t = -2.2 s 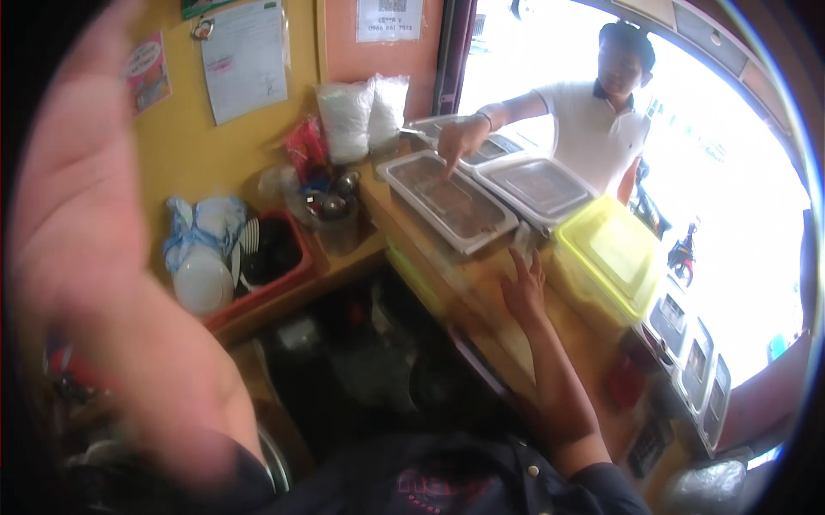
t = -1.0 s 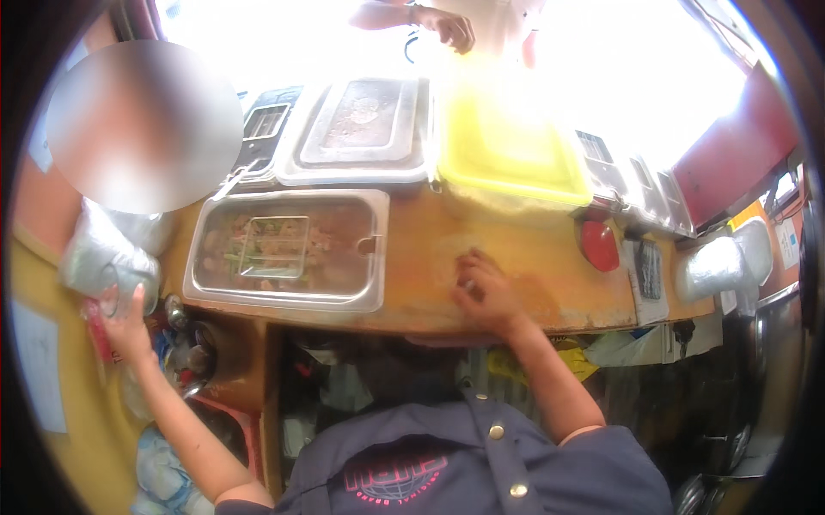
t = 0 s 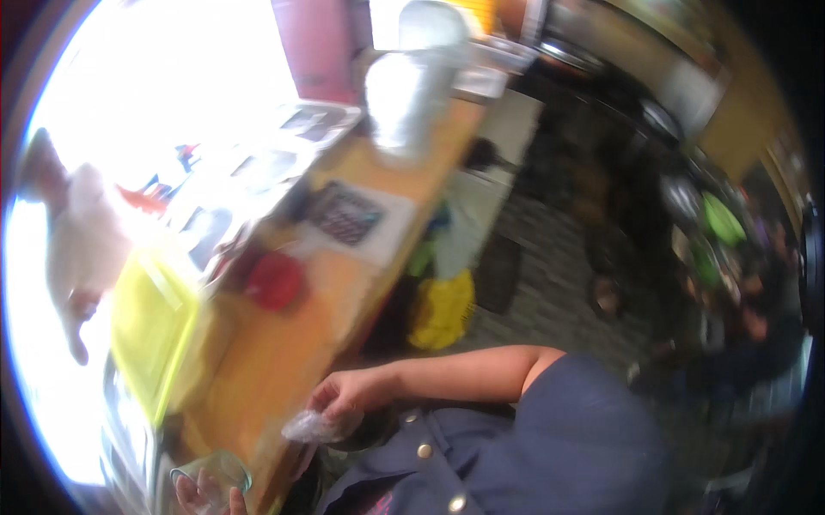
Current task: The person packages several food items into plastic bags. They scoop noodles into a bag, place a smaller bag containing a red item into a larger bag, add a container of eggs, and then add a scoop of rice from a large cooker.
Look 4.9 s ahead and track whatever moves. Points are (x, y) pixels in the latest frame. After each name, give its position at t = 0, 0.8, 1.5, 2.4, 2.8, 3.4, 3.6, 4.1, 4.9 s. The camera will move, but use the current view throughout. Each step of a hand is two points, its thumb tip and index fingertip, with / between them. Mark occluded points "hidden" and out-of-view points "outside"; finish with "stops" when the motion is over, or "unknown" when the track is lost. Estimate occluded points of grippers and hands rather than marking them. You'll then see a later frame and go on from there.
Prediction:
clear drinking glass: (213, 479) (550, 210) (703, 251) (737, 339) (745, 408) (761, 408) (765, 396) (777, 364) hidden
small crumpled plastic wrapper: (313, 426) (614, 361) (626, 375) hidden hidden hidden hidden hidden hidden
left hand: (220, 492)/(179, 472) (550, 233)/(533, 171) (700, 262)/(705, 240) (732, 350)/(741, 337) (741, 417)/(748, 405) (759, 417)/(761, 403) (763, 404)/(766, 388) (774, 370)/(776, 356) (742, 408)/(738, 414)
right hand: (330, 420)/(308, 416) (620, 359)/(615, 351) (636, 373)/(631, 371) (713, 351)/(713, 347) (667, 447)/(664, 446) (694, 482)/(688, 486) (714, 461)/(710, 465) (778, 369)/(781, 356) (764, 262)/(766, 256)

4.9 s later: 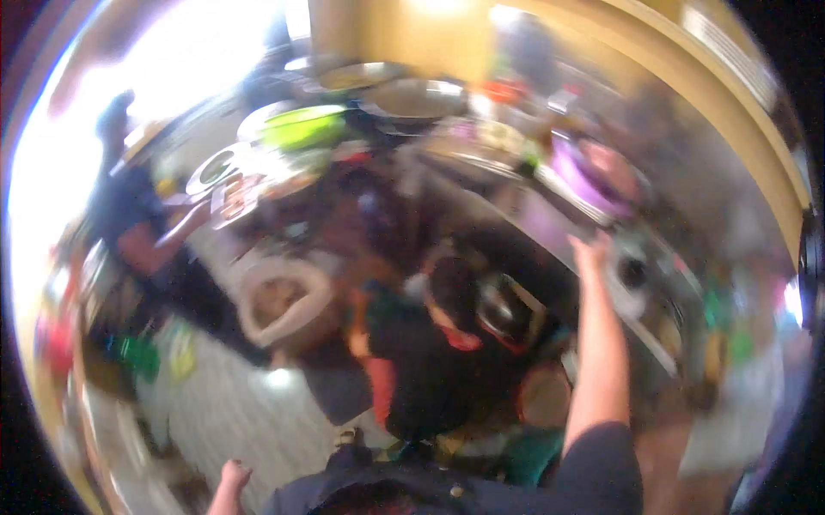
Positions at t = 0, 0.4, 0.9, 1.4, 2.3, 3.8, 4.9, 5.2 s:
left hand: (252, 474)/(240, 469) outside (257, 479)/(268, 481) (173, 442)/(176, 448) (105, 364)/(106, 368) (114, 160)/(115, 158) (127, 124)/(129, 124) (123, 132)/(124, 132)
right hand: (564, 237)/(594, 231) (563, 219)/(592, 223) (290, 438)/(285, 433) (206, 379)/(209, 373) (155, 306)/(160, 306) (138, 106)/(139, 104) (147, 102)/(148, 102) (158, 97)/(160, 93)

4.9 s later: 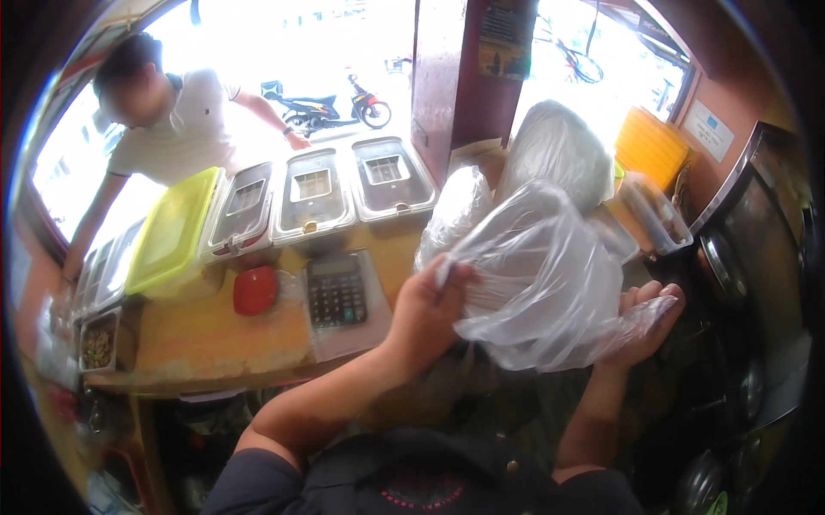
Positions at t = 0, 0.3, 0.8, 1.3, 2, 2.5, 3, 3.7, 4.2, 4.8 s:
large translucent plastic bag: (535, 281) (433, 288) (433, 384) (429, 243) (511, 226) (491, 230) (470, 252) hidden hidden hidden
small clear plastic bag: (638, 322) (630, 352) (526, 421) (493, 365) (485, 319) hidden hidden (175, 443) (157, 459) outside
left hand: (466, 270)/(474, 278) (389, 273)/(390, 264) (411, 338)/(435, 333) (443, 181)/(450, 178) (470, 213)/(479, 218) (444, 254)/(451, 260) (436, 369)/(422, 329) (176, 468)/(177, 466) (151, 467)/(151, 469) (153, 504)/(160, 511)
right hand: (671, 301)/(660, 296) (692, 317)/(700, 307) (527, 349)/(515, 344) (508, 247)/(488, 249) (524, 217)/(524, 208) (522, 221)/(524, 214) (427, 322)/(433, 302) (157, 378)/(155, 370) (155, 441)/(149, 442) (140, 494)/(126, 492)

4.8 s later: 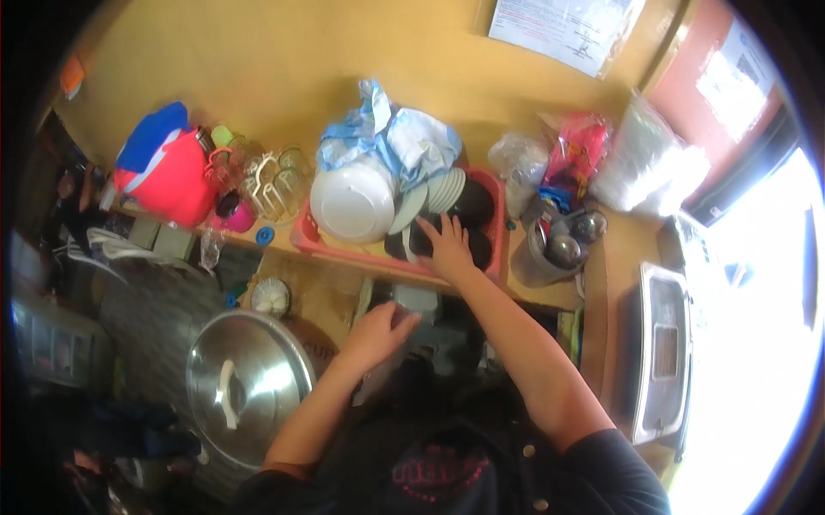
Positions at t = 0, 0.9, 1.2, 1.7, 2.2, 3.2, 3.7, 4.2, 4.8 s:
small clear plastic bag: (384, 360) hidden hidden hidden (586, 457) (424, 215) (569, 465) outside outside
left hand: (413, 325)/(398, 313) (393, 242)/(396, 239) (391, 229)/(390, 221) (381, 214)/(387, 198) (603, 459)/(604, 446) (396, 216)/(386, 204) (579, 455)/(584, 452) outside outside
right hand: (423, 252)/(427, 221) (416, 262)/(418, 212) (413, 255)/(424, 208) (431, 239)/(430, 225) (588, 514)/(599, 504) (602, 481)/(601, 470) (594, 514)/(609, 499) outside outside

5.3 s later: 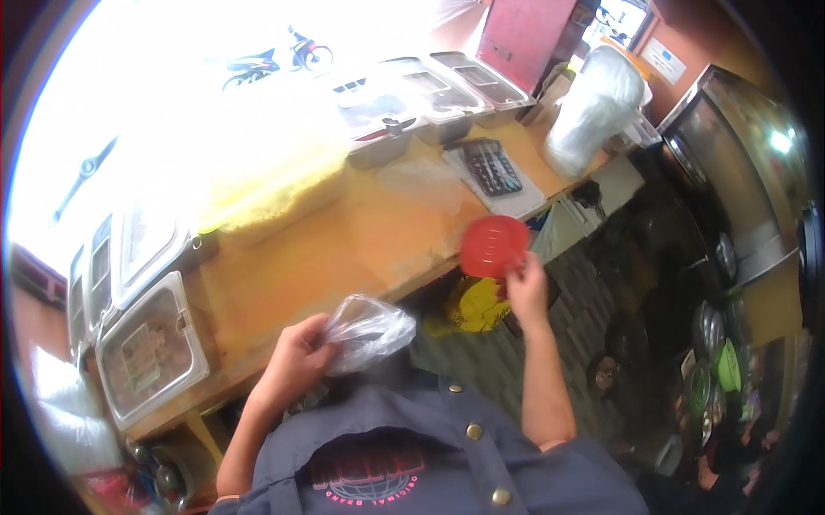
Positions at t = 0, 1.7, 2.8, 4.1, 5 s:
small clear plastic bag: (369, 331) (379, 323) (375, 311) (169, 443) (159, 452)
red plastic bowl: (494, 247) (417, 241) (358, 332) (179, 476) (171, 477)
clear food pan lid: (148, 350) (148, 350) (148, 350) (143, 353) (322, 244)
left hand: (342, 342)/(347, 332) (353, 288)/(377, 297) (345, 315)/(348, 281) (179, 463)/(179, 450) (165, 472)/(162, 458)
right hand: (513, 265)/(516, 255) (428, 315)/(423, 312) (367, 258)/(349, 240) (196, 369)/(181, 363) (392, 115)/(391, 135)

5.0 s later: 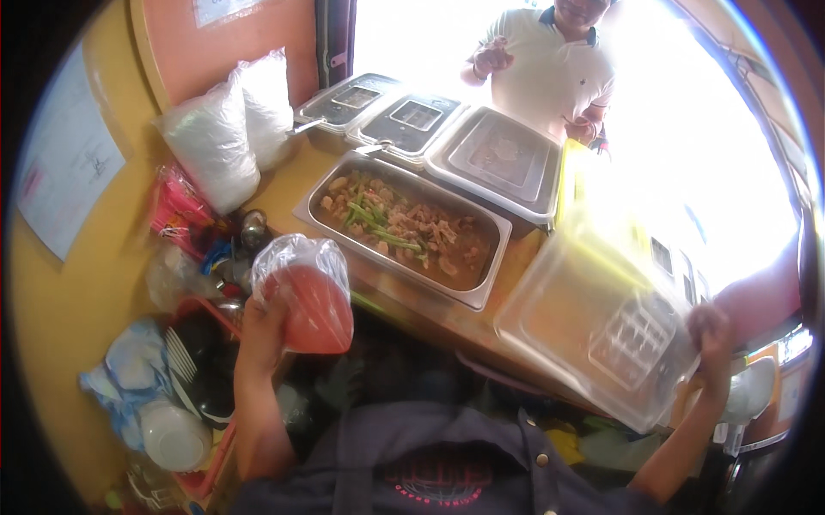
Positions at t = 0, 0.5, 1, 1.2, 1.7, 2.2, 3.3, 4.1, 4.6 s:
small clear plastic bag: (302, 273) (337, 297) (274, 341) (155, 351) (154, 329) (154, 293) (204, 238) (371, 297) (483, 370)
red plastic bowl: (309, 309) (345, 335) hidden hidden hidden hidden hidden hidden (486, 421)
clear food pan lid: (606, 328) (538, 340) hidden hidden hidden hidden hidden hidden hidden
metal serving ladle: hidden hidden hidden hidden (254, 278) (255, 265) (420, 270) (626, 389) (539, 344)
left hand: (286, 290)/(293, 277) (312, 309)/(322, 298) (242, 342)/(250, 312) (155, 359)/(143, 323) (144, 337)/(144, 313) (154, 307)/(144, 275) (201, 221)/(211, 204) (399, 272)/(422, 265) (476, 378)/(491, 370)
right hand: (698, 312)/(690, 321) (615, 331)/(611, 332) (550, 357)/(541, 346) (373, 351)/(367, 342) (264, 302)/(263, 296) (259, 273)/(258, 266) (416, 213)/(414, 173) (609, 386)/(601, 389) (506, 361)/(498, 351)

